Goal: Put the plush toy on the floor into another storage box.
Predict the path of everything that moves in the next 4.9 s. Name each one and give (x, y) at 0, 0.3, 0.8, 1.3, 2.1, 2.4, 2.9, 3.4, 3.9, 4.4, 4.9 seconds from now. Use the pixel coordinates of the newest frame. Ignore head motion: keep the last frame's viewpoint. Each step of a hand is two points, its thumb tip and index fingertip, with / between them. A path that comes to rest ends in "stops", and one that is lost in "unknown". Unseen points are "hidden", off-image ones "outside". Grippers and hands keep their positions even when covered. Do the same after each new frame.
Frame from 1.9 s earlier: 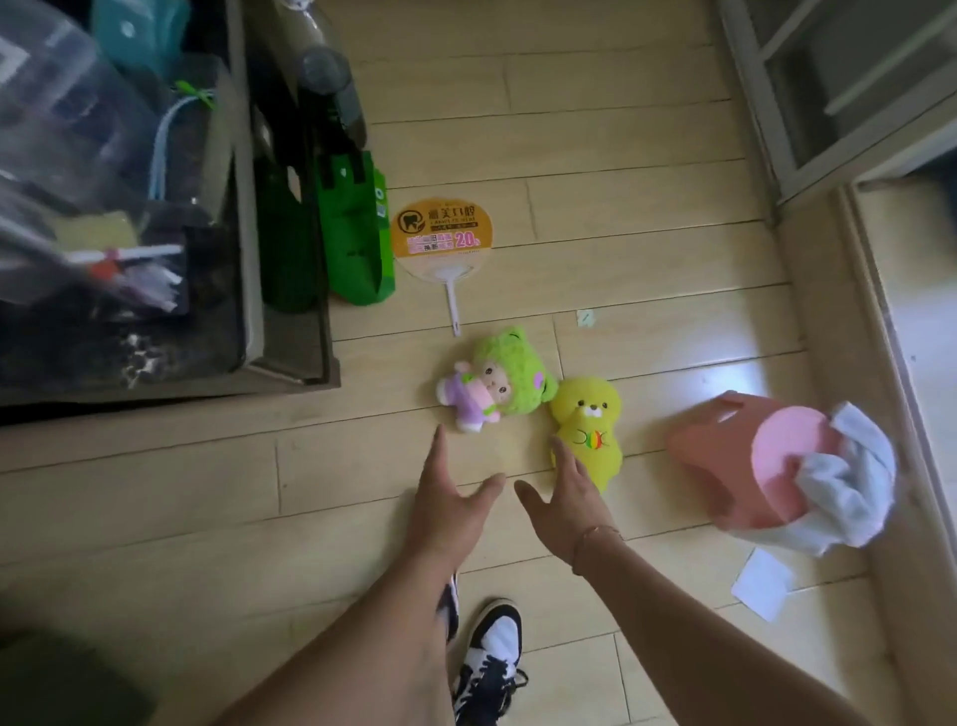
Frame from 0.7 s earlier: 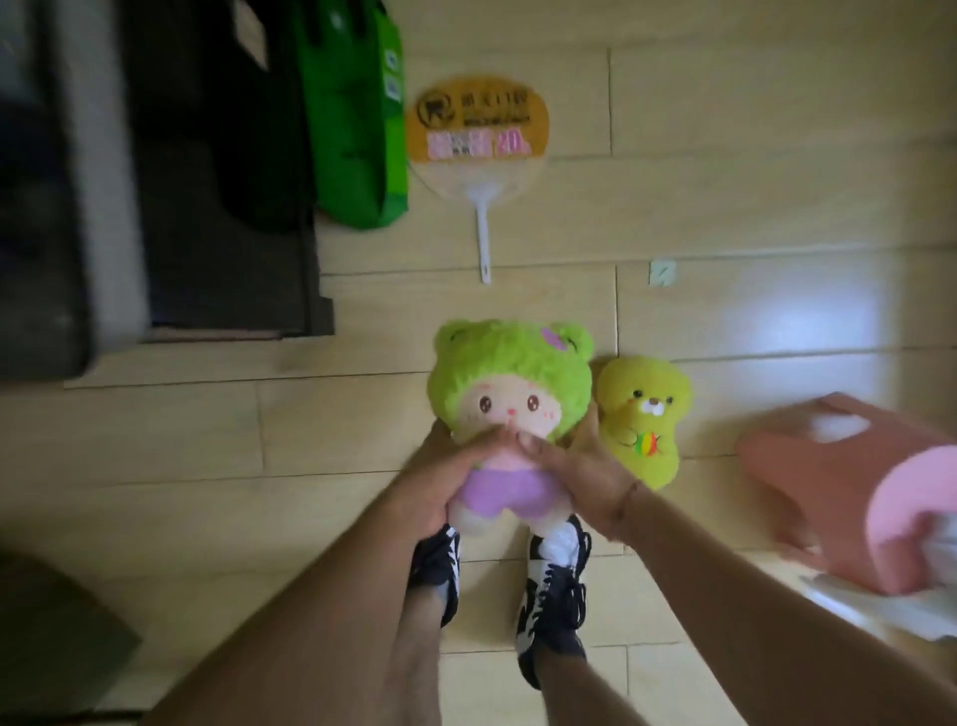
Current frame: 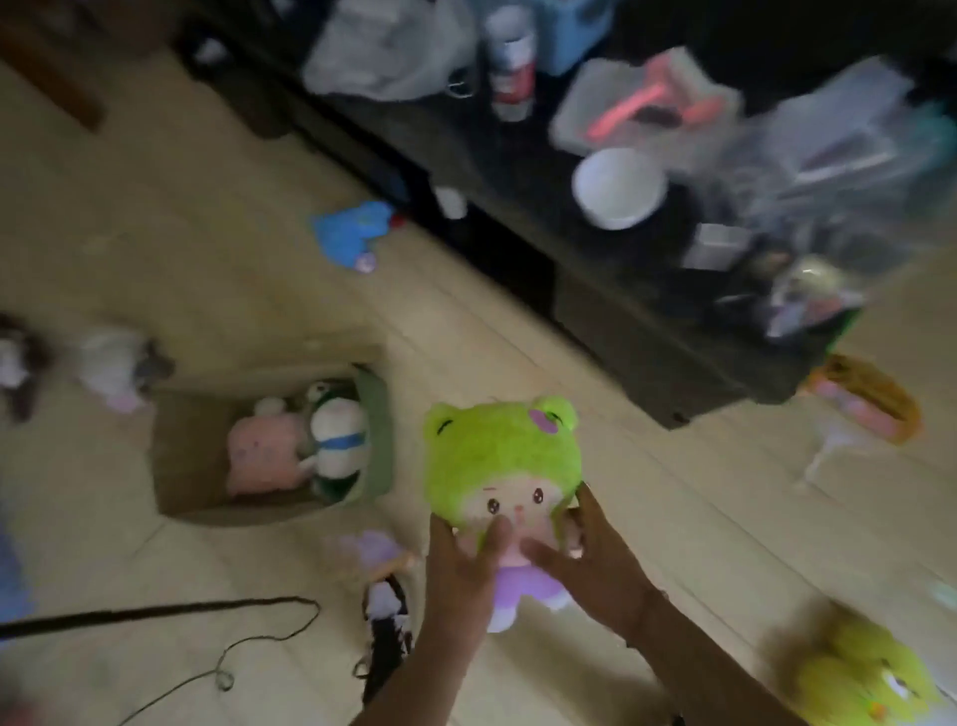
plush doll with green frog hat: (504, 501) (294, 469) (256, 427) stops
yellow plush toy: (864, 677) (864, 677) (864, 677) (864, 677) (864, 677) (838, 687) (837, 659) (395, 492) (249, 446) (266, 438) (266, 438)
green fabric storage box with lid: (272, 445) (272, 445) (272, 445) (272, 445) (272, 445) (272, 445) (272, 445) (272, 445) (320, 441) (292, 448) (282, 426)
left hand: (510, 520)/(474, 493) (198, 478)/(202, 473) (201, 475)/(209, 461) (511, 529)/(493, 485) (893, 709)/(844, 653) (909, 722)/(851, 695) (908, 656)/(867, 631) (363, 439)/(338, 425) (207, 448)/(203, 447) (251, 350)/(246, 344) (284, 241)/(282, 252)
right hand: (515, 554)/(544, 482) (182, 504)/(280, 456) (272, 467)/(320, 436) (541, 566)/(589, 550) (879, 718)/outside (836, 713)/(849, 708) (913, 685)/(867, 637) (375, 502)/(405, 467) (279, 460)/(314, 438) (299, 344)/(310, 339) (351, 252)/(370, 250)

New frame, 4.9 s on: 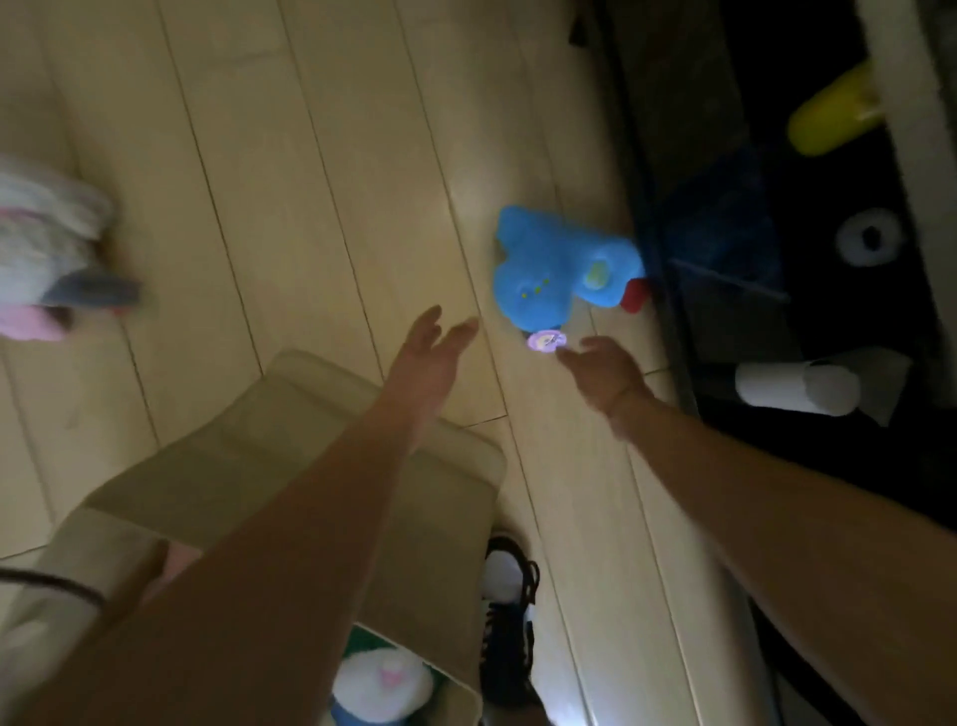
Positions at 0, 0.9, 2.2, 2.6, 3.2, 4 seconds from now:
blue plush toy: (562, 271) (465, 525) (132, 592) stops
green fabric storage box with lid: (284, 569) (284, 569) (308, 643) (286, 620) stops
left hand: (474, 322)/(445, 305) (180, 562)/(300, 442) outside unknown
right hand: (551, 348)/(573, 344) (407, 444)/(403, 401) outside/(46, 708) outside unknown

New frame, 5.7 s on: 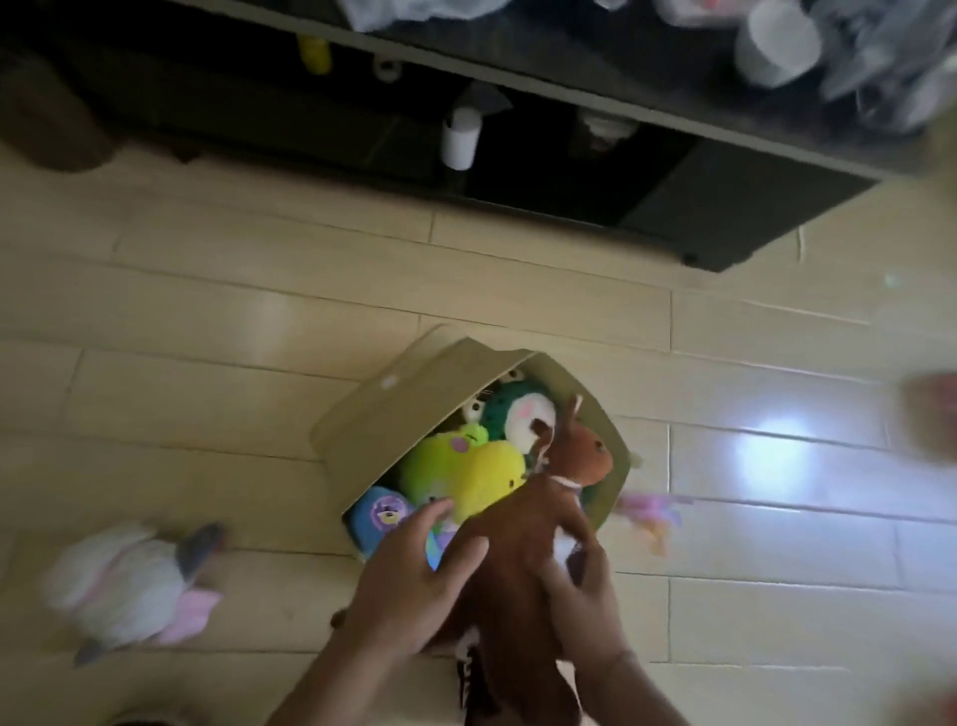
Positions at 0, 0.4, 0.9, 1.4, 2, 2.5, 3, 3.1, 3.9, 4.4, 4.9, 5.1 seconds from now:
yellow plush toy: (487, 479) (487, 479) (487, 479) (487, 479) (484, 557) (466, 533) stops
brown kangaroo plush in white shirt: (520, 554) (491, 429) (493, 435) (485, 415) (496, 434) (497, 429) (485, 435) stops
fluffy white plush with pink bow: (132, 590) (132, 590) (132, 590) (132, 590) (132, 590) (132, 590) (118, 587) (137, 584) (346, 575) (524, 568) (573, 478) (558, 468)
left hand: (487, 544)/(465, 499) (498, 464)/(473, 433) (494, 450)/(465, 417) (493, 452)/(480, 403) (508, 479)/(499, 421) (487, 479)/(468, 422) (75, 594)/(62, 593) (25, 666)/(27, 668) unknown
right hand: (521, 551)/(546, 529) (506, 441)/(532, 418) (513, 441)/(541, 399) (485, 433)/(518, 397) (492, 589)/(513, 529) (485, 520)/(504, 525) (143, 579)/(150, 553) (111, 604)/(126, 568) unknown

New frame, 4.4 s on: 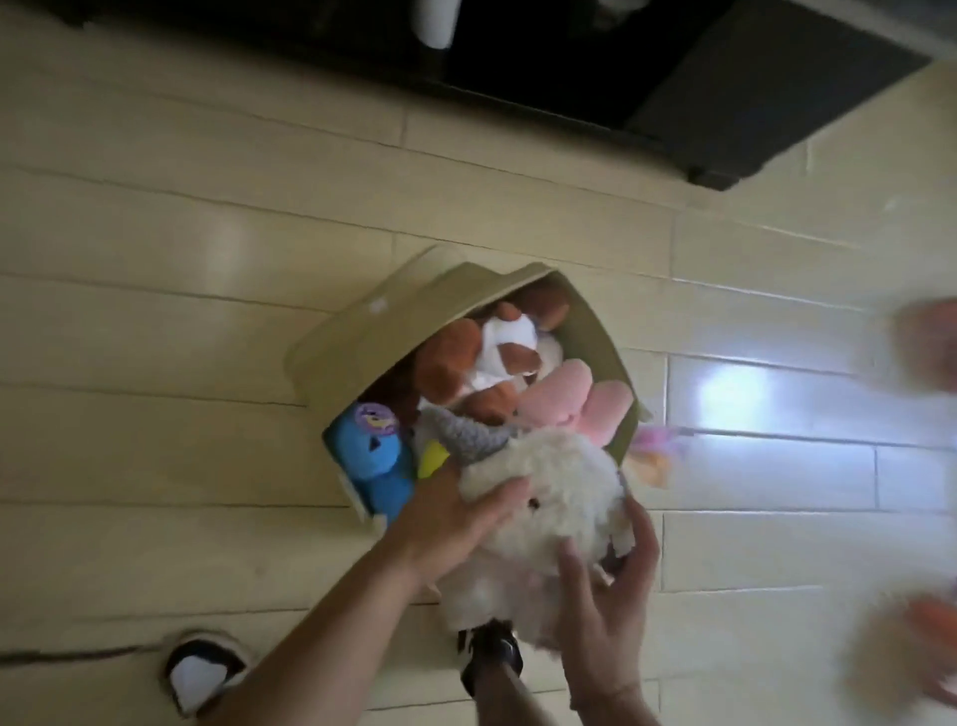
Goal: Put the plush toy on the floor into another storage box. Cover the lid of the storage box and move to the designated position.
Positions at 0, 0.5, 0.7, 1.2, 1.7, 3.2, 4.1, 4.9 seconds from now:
fluffy white plush with pink bow: (534, 506) (576, 408) (556, 400) (559, 425) (569, 422) (569, 422) (569, 422) hidden
small purple and pink toy: (655, 452) (655, 452) (655, 452) (655, 452) (719, 432) hidden (458, 549) hidden
green fabric storage box with lid: (467, 404) (467, 404) (467, 404) (467, 404) (467, 404) (467, 404) (492, 423) (488, 441)
left hand: (536, 485)/(515, 462) (593, 435)/(605, 380) (570, 460)/(576, 399) (588, 451)/(589, 386) (568, 424)/(576, 395) (435, 511)/(444, 476) (348, 380)/(347, 415) (389, 414)/(388, 397)
right hand: (570, 538)/(624, 496) (541, 453)/(588, 393) (530, 450)/(548, 396) (663, 466)/(662, 452) (729, 448)/(711, 451) (434, 539)/(432, 537) (529, 244)/(547, 248) (641, 428)/(621, 392)

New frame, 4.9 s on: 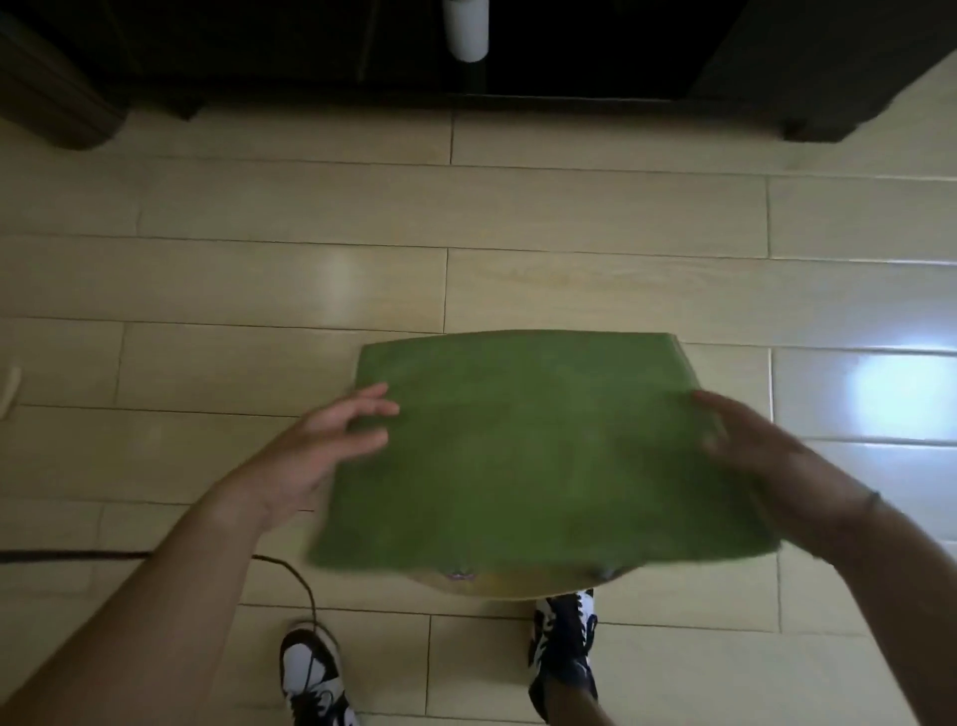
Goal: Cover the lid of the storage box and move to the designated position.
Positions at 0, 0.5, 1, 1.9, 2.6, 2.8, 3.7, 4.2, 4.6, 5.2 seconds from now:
green fabric storage box with lid: (535, 457) (522, 493) (523, 460) outside outside outside outside outside outside outside
left hand: (395, 438)/(409, 418) (437, 521)/(374, 439) (449, 498)/(407, 464) outside outside outside outside outside outside outside
right hand: (691, 447)/(676, 402) (649, 537)/(677, 519) (660, 528)/(666, 501) outside outside outside outside outside outside outside

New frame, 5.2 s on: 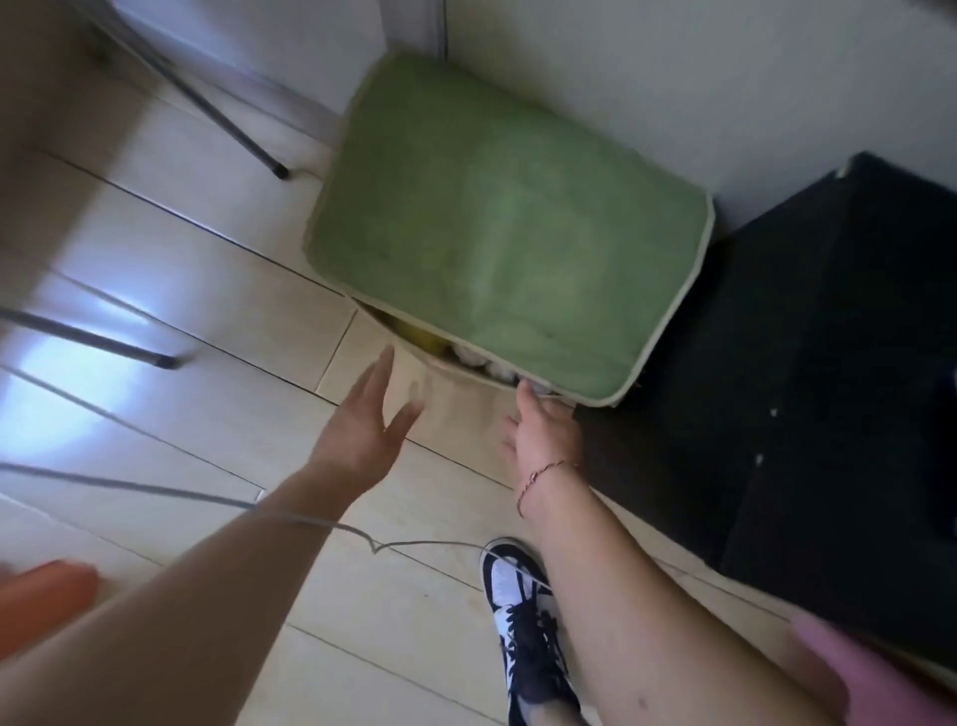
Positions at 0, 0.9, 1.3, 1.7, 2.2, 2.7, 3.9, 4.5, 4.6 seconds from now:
green fabric storage box with lid: (508, 232) (523, 289) (523, 289) (523, 289) (523, 289) (523, 289) (523, 289) hidden hidden

